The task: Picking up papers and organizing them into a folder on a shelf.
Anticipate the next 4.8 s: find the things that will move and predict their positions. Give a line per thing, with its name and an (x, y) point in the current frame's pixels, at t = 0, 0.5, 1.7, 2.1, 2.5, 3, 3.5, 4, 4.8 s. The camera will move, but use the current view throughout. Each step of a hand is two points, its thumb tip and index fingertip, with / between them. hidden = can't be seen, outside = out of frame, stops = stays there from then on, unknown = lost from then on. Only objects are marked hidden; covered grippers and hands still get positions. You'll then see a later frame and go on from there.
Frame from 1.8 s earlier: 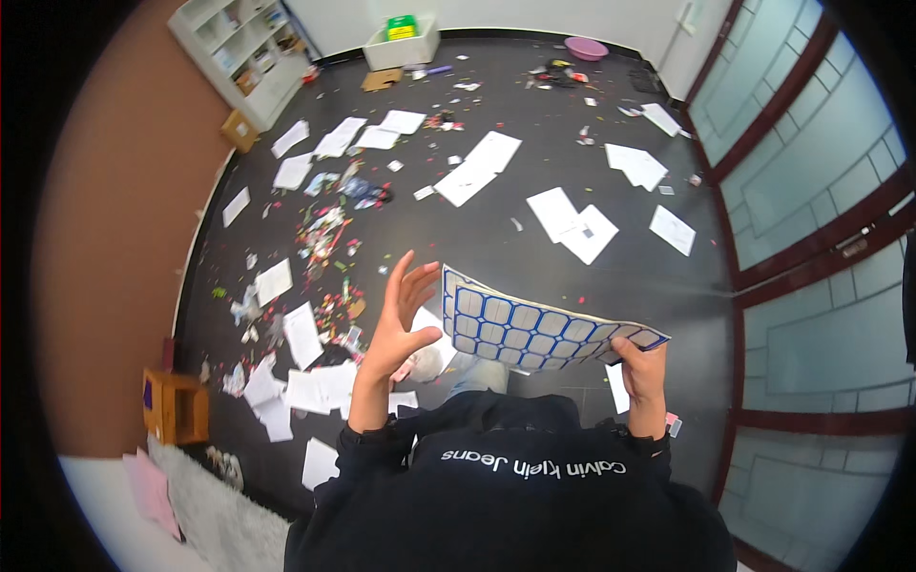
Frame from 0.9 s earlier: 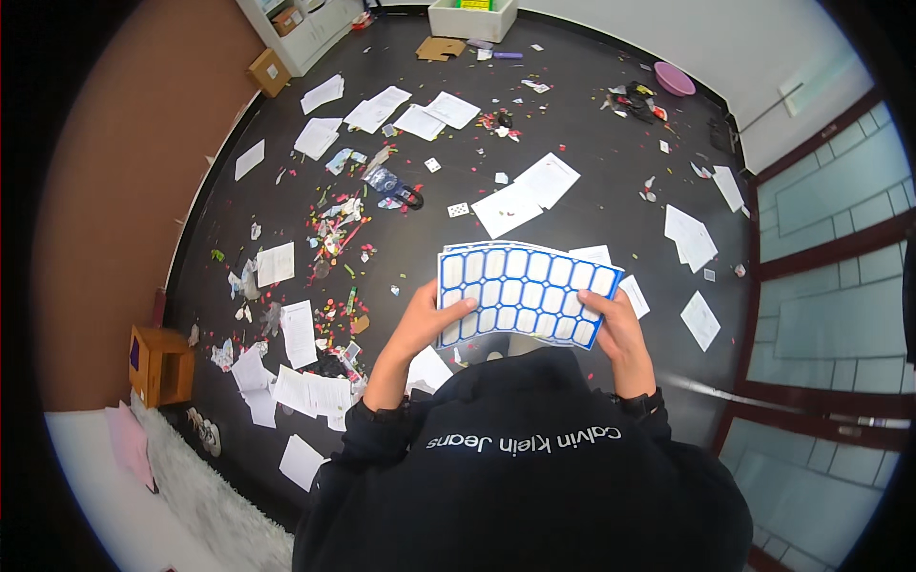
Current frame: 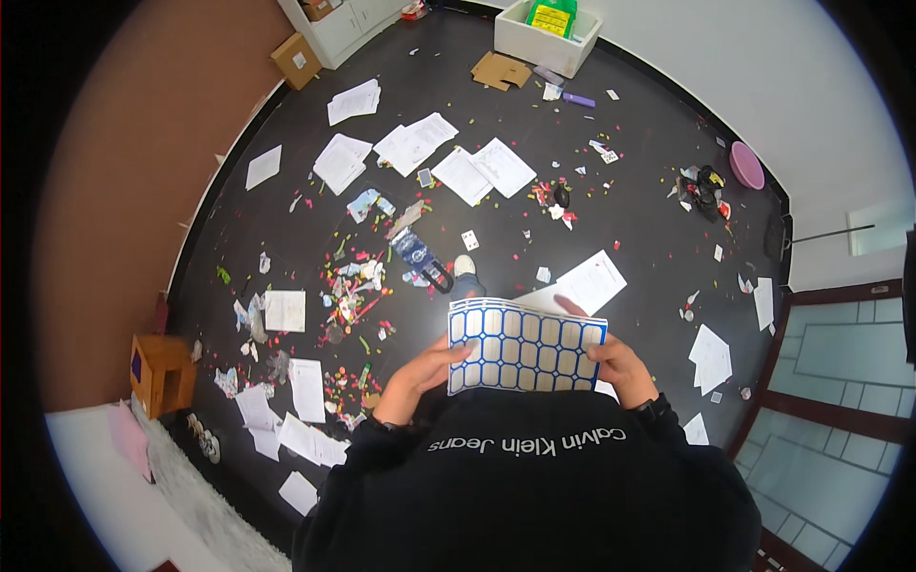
stack of blue-bordered label sheets: (524, 347) (485, 161) (529, 20) outside outside outside outside outside outside
left hand: (471, 345)/(482, 319) (431, 135)/(456, 131) (508, 3)/(515, 12) outside outside outside outside outside outside
right hand: (588, 348)/(556, 305) (549, 156)/(531, 155) (559, 30)/(546, 35) outside outside outside outside outside outside

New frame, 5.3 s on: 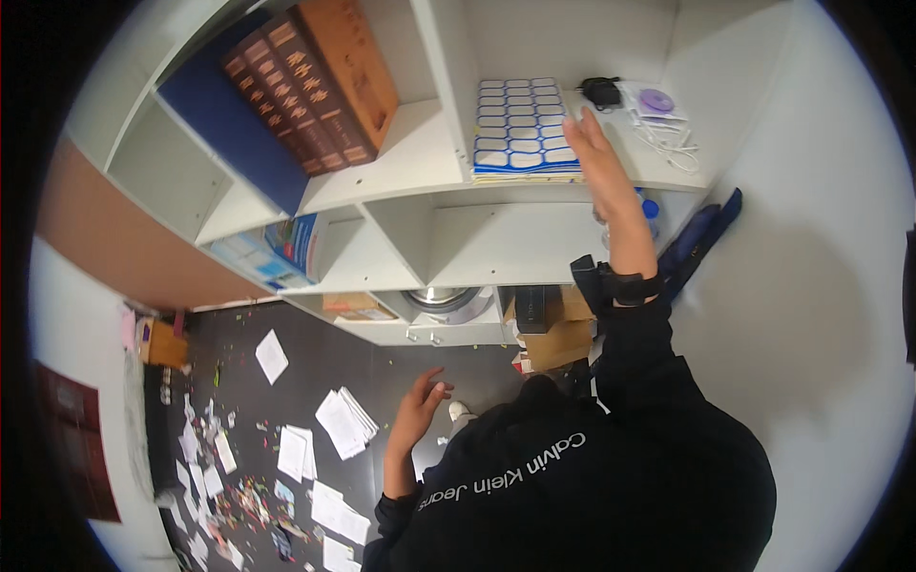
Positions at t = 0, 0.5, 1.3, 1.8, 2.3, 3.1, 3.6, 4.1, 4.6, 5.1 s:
thin stack of printed papers with red stamp: (329, 505) (329, 505) (329, 505) (329, 505) (329, 505) (329, 505) (329, 505) (329, 505) (327, 529) (337, 538)
left hand: (443, 386)/(442, 370) (437, 419)/(431, 403) (356, 559)/(348, 556) outside outside outside/(285, 570) (317, 570)/(315, 569) (346, 571)/(345, 571) (345, 549)/(350, 546) (350, 544)/(352, 545)
right hand: (569, 122)/(588, 113) (539, 143)/(566, 103) (256, 367)/(252, 354) (202, 487)/(198, 482) (201, 520)/(199, 517) (253, 523)/(256, 522) (336, 491)/(333, 488) (338, 498)/(327, 491) (326, 510)/(327, 509) (349, 514)/(352, 513)

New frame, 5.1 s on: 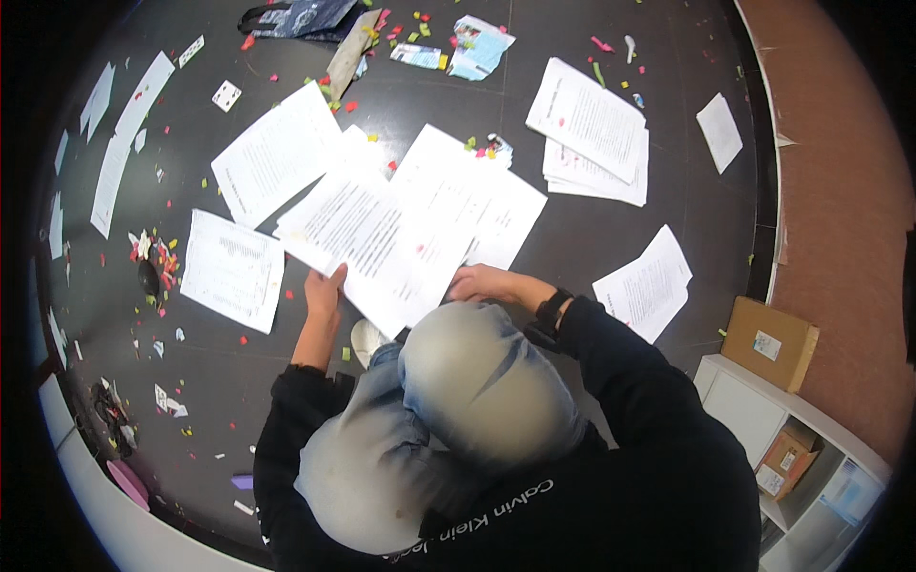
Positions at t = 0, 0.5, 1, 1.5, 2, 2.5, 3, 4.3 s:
thin stack of printed papers with red stamp: (369, 250) (381, 253) (386, 207) (429, 223) stops
white printed paper sheets: (472, 193) (479, 199) (470, 184) (514, 197) (514, 197) (514, 197) (514, 197) hidden
stack of printed documents with title and red stamp: (590, 132) (590, 132) (590, 132) (590, 132) (590, 141) (575, 134) (559, 187) (633, 195)
left hand: (344, 265)/(335, 256) (347, 273)/(343, 259) (334, 240)/(328, 224) (329, 274)/(323, 264) (323, 279)/(319, 269) (250, 273)/(249, 258) (525, 217)/(505, 226) (564, 187)/(556, 171)
right hand: (456, 290)/(448, 282) (508, 221)/(525, 195) (478, 266)/(479, 238) (590, 188)/(597, 153) (585, 181)/(596, 170) (610, 180)/(629, 189) (542, 253)/(534, 246) (652, 246)/(655, 234)

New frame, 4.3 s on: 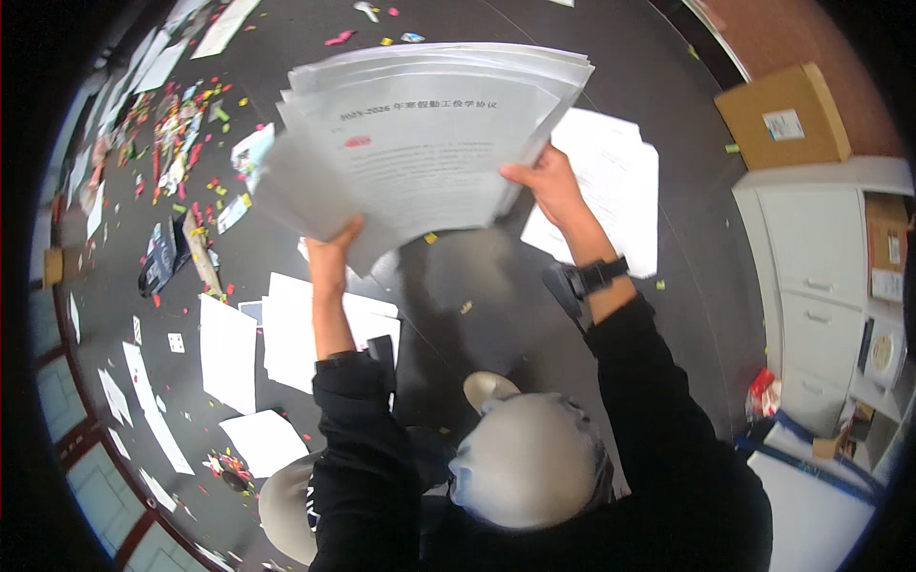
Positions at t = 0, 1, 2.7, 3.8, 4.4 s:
stack of printed documents with title and red stamp: (426, 147) (377, 158) (356, 139) (459, 198) (559, 267)
stack of white printed documents: (604, 193) (604, 193) (605, 174) (615, 216) (550, 191)
left hand: (357, 219)/(345, 211) (338, 202)/(318, 183) (320, 186)/(304, 171) (401, 205)/(400, 179) (503, 241)/(493, 233)
right hand: (501, 168)/(503, 146) (456, 163)/(453, 137) (597, 235)/(595, 230) (662, 207)/(661, 185) (578, 205)/(563, 196)

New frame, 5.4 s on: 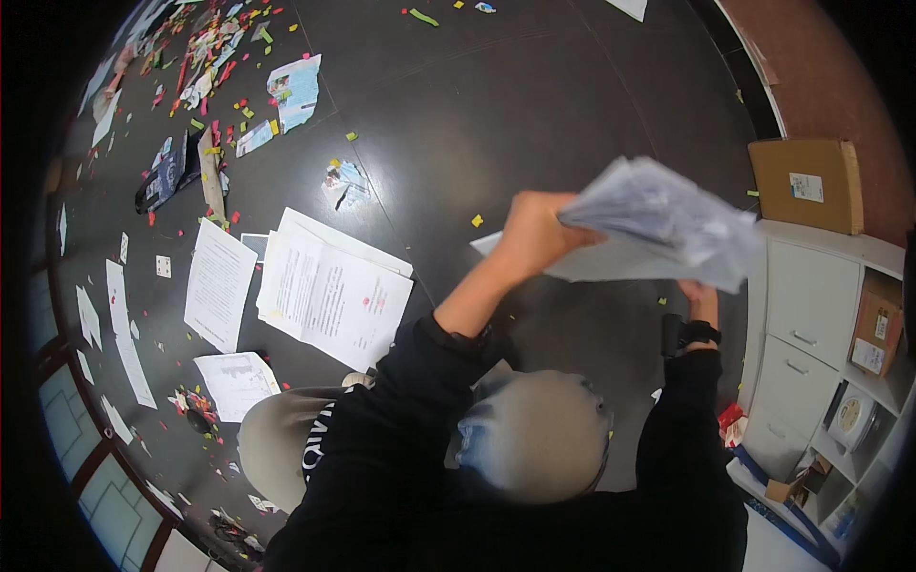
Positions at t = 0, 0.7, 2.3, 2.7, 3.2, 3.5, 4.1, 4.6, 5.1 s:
stack of printed documents with title and red stamp: (637, 232) (468, 121) (496, 108) (513, 130) (518, 116) (599, 132) (502, 188) (523, 174) (586, 194)
stack of white printed documents: (651, 207) (464, 87) (493, 66) (514, 77) (524, 63) (603, 102) hidden hidden hidden
left hand: (616, 239)/(613, 216) (411, 152)/(392, 126) (440, 121)/(385, 99) (467, 147)/(418, 109) (468, 129)/(432, 122) (509, 163)/(503, 108) (425, 172)/(431, 167) (490, 179)/(490, 154) (516, 188)/(543, 159)
right hand: (729, 250)/(703, 232) (527, 147)/(536, 120) (547, 137)/(568, 113) (558, 157)/(575, 134) (565, 132)/(579, 110) (627, 147)/(622, 127) (574, 203)/(547, 191) (568, 230)/(552, 221) (631, 207)/(632, 184)

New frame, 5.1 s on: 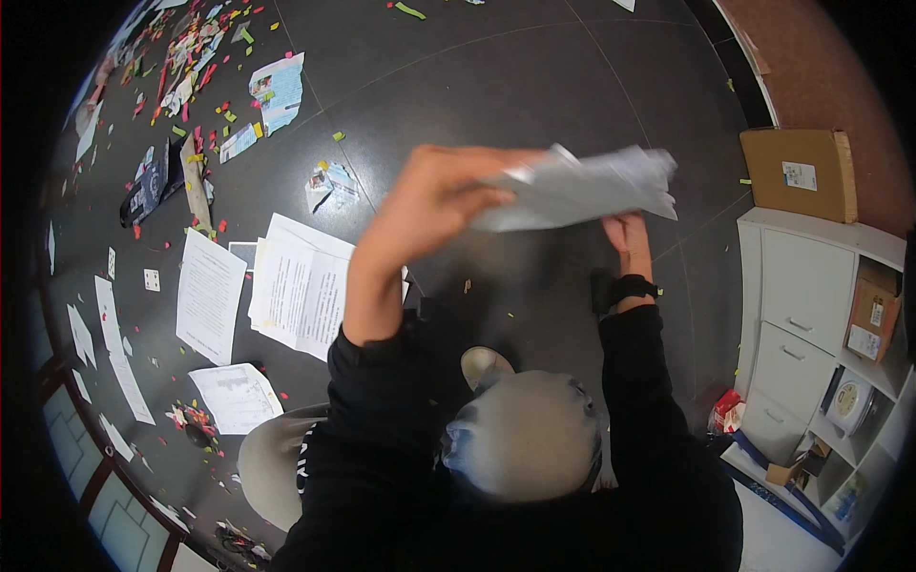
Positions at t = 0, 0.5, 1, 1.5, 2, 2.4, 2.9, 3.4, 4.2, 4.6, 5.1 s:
stack of printed documents with title and red stamp: (572, 190) (490, 156) (495, 161) (491, 160) (494, 153) (497, 163) (498, 155) (492, 159) (494, 152) (469, 147) (525, 125)
stack of white printed documents: hidden (492, 124) (503, 137) (494, 141) (499, 126) (501, 143) (503, 132) (499, 128) (498, 130) (480, 124) (531, 105)
left hand: (504, 195)/(532, 163) (403, 168)/(396, 159) (397, 174)/(384, 161) (417, 171)/(375, 127) (375, 140)/(379, 122) (383, 137)/(382, 124) (392, 142)/(363, 121) (401, 147)/(368, 129) (416, 166)/(400, 154) (388, 133)/(369, 121) (434, 132)/(433, 105)
right hand: (617, 198)/(616, 175) (597, 180)/(605, 162) (597, 172)/(592, 160) (562, 193)/(586, 147) (575, 190)/(588, 155) (571, 192)/(598, 147) (577, 182)/(605, 138) (601, 160)/(598, 142) (618, 139)/(608, 132) (555, 243)/(565, 157) (533, 199)/(575, 165)

